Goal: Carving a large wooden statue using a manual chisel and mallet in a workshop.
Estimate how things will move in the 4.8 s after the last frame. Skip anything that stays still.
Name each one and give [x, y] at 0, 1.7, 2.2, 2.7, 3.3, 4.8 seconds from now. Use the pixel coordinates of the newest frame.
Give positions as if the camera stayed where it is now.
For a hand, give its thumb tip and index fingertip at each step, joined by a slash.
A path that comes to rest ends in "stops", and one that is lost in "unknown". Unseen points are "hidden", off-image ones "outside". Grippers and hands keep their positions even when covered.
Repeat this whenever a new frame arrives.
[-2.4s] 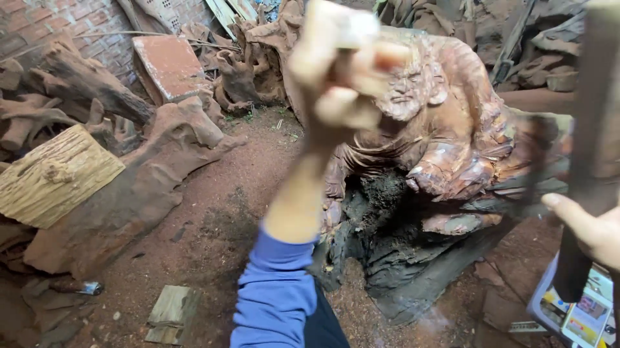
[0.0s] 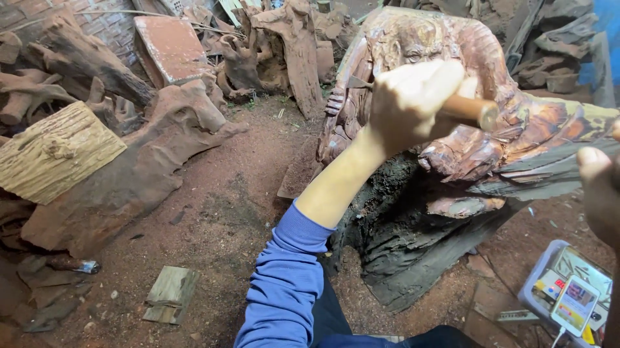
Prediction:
wood-handled flat chisel: [426, 101] [406, 102] [426, 115] [416, 117] [426, 137] [418, 134]
square-headed wooden mallet: hidden [501, 122] [584, 182] [487, 137] [515, 185] [481, 186]
left hand: [473, 91]/[452, 93] [456, 103]/[446, 88] [459, 100]/[440, 114] [442, 131]/[428, 102] [486, 127]/[448, 142] [469, 140]/[442, 145]
right hand: [613, 150]/[603, 154] [521, 153]/[544, 132] [511, 177]/[528, 188] [488, 184]/[517, 167] [461, 223]/[481, 207] [430, 224]/[439, 219]

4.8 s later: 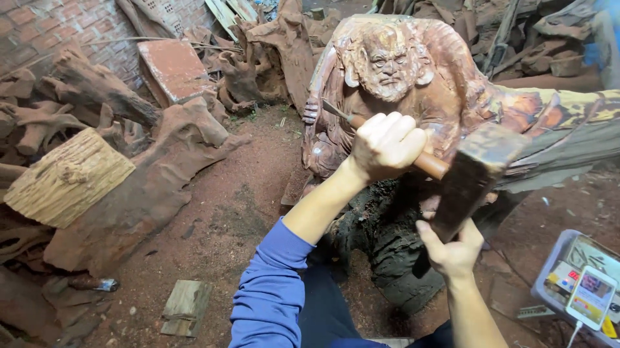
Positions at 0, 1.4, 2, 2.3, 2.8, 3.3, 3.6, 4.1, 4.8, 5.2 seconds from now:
wood-handled flat chisel: [386, 138] [376, 161] [375, 157] [374, 155] [373, 166] [346, 162] [343, 161] [356, 160] [340, 133] [333, 203]
square-headed wooden mallet: [469, 182] [474, 283] [452, 245] [443, 223] [435, 246] [384, 248] [382, 260] [400, 243] [388, 208] [402, 267]
left hand: [432, 140]/[410, 147] [421, 166]/[391, 179] [417, 165]/[397, 174] [418, 163]/[395, 171] [425, 190]/[393, 189] [382, 188]/[367, 189] [377, 183]/[354, 192] [403, 195]/[371, 192] [395, 164]/[373, 168] [398, 221]/[379, 224]
right hand: [421, 223]/[430, 218] [400, 257]/[413, 239] [392, 239]/[402, 228] [392, 239]/[403, 231] [393, 259]/[401, 245] [353, 233]/[363, 229] [357, 230]/[371, 233] [363, 240]/[391, 226] [359, 223]/[377, 219] [361, 266]/[364, 256]

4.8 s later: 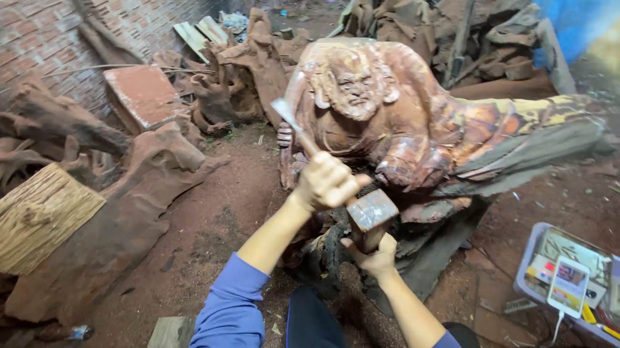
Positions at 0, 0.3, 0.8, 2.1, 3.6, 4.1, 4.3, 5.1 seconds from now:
wood-handled flat chisel: [315, 155] [314, 227] [327, 341] [441, 238] [445, 253] [435, 239] [435, 236] [441, 232]
square-headed wooden mallet: [371, 220] [391, 278] outside outside outside outside outside outside
left hand: [372, 180]/[351, 186] [380, 239]/[362, 243] [330, 337]/[321, 333] [483, 301]/[451, 283] [495, 314]/[457, 302] [479, 293]/[443, 280] [478, 293]/[444, 275] [479, 275]/[452, 266]
right hand: [344, 239]/[361, 233] [350, 282]/[353, 272] [424, 339]/[397, 311] outside outside [478, 307]/[483, 311] [462, 312]/[470, 321] [457, 304]/[466, 317]

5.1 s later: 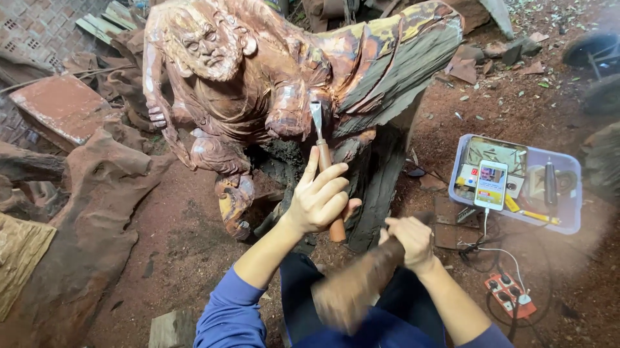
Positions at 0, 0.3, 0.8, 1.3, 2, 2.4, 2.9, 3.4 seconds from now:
wood-handled flat chisel: [326, 171] [339, 179] [322, 181] [316, 178] [315, 176] [314, 174] [316, 176] [315, 170]
square-headed wooden mallet: [363, 278] [377, 278] [369, 287] [348, 284] [344, 286] [346, 253] [356, 278] [356, 243]
left hand: [361, 200]/[345, 199] [371, 207]/[356, 212] [349, 207]/[335, 211] [340, 202]/[329, 209] [338, 199]/[329, 203] [338, 193]/[331, 197] [338, 189]/[334, 195] [338, 187]/[336, 196]
right hand: [379, 229]/[387, 238] [381, 244]/[395, 248] [388, 239]/[397, 243] [370, 238]/[380, 241] [370, 242]/[378, 247] [368, 238]/[376, 243] [373, 240]/[382, 244] [379, 237]/[385, 234]

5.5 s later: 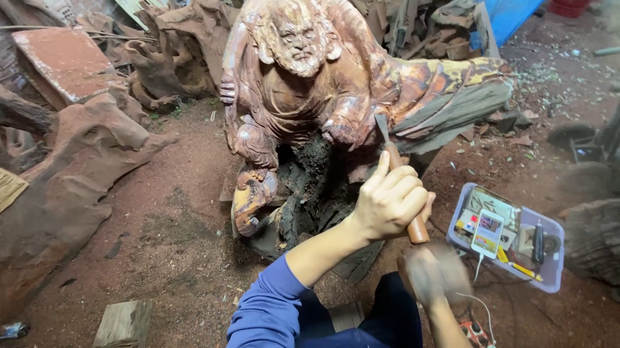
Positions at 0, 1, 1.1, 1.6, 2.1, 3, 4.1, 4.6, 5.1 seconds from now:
wood-handled flat chisel: [399, 177] [391, 173] [389, 169] [392, 168] [406, 189] [483, 134] [465, 160] [462, 156] [453, 157]
square-headed wooden mallet: [432, 275] [402, 284] [394, 255] [392, 253] [435, 285] [561, 183] [556, 250] [528, 200] [530, 220]
left hand: [430, 188]/[414, 200] [422, 198]/[404, 200] [419, 198]/[401, 199] [421, 196]/[401, 196] [439, 221]/[413, 214] [523, 121]/[520, 131] [515, 161]/[498, 168] [504, 150]/[496, 157] [482, 153]/[482, 157]
right hand: [404, 263]/[412, 255] [411, 244]/[421, 248] [411, 241]/[420, 243] [412, 233]/[419, 239] [402, 295]/[406, 290] [512, 208]/[534, 197] [514, 241]/[529, 234] [477, 229]/[481, 225] [478, 227]/[488, 221]

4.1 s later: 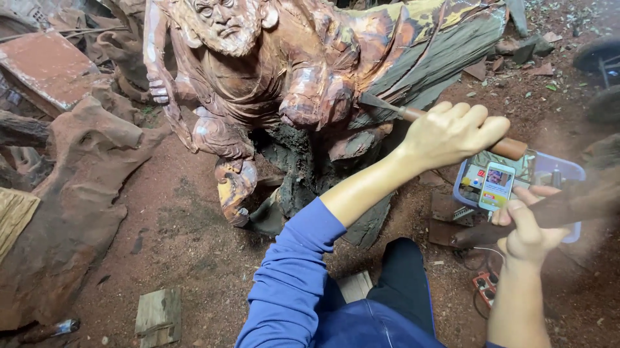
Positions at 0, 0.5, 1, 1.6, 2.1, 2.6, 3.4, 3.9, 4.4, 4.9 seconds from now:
wood-handled flat chisel: [443, 126] [442, 120] [437, 118] [445, 184] [390, 149] [367, 137] [373, 163] [371, 160] [408, 204] [383, 171]
square-headed wooden mallet: [562, 210] [531, 154] [534, 177] [539, 206] [609, 275] [600, 145] outside [508, 221] [511, 232] [446, 270]
left hand: [502, 121]/[482, 131] [491, 106]/[481, 116] [470, 109]/[471, 114] [475, 180]/[491, 177] [460, 169]/[411, 166] [409, 131]/[393, 145] [419, 164]/[395, 174] [410, 161]/[393, 172] [447, 223]/[422, 217] [428, 202]/[391, 198]
right hand: [513, 204]/[531, 193] [474, 192]/[479, 186] [475, 190]/[485, 183] [477, 231]/[498, 218] [543, 255]/[582, 237] [555, 199]/[587, 206] [545, 230]/[551, 238] [497, 221]/[522, 203] [461, 250]/[470, 243] [417, 273]/[428, 277]

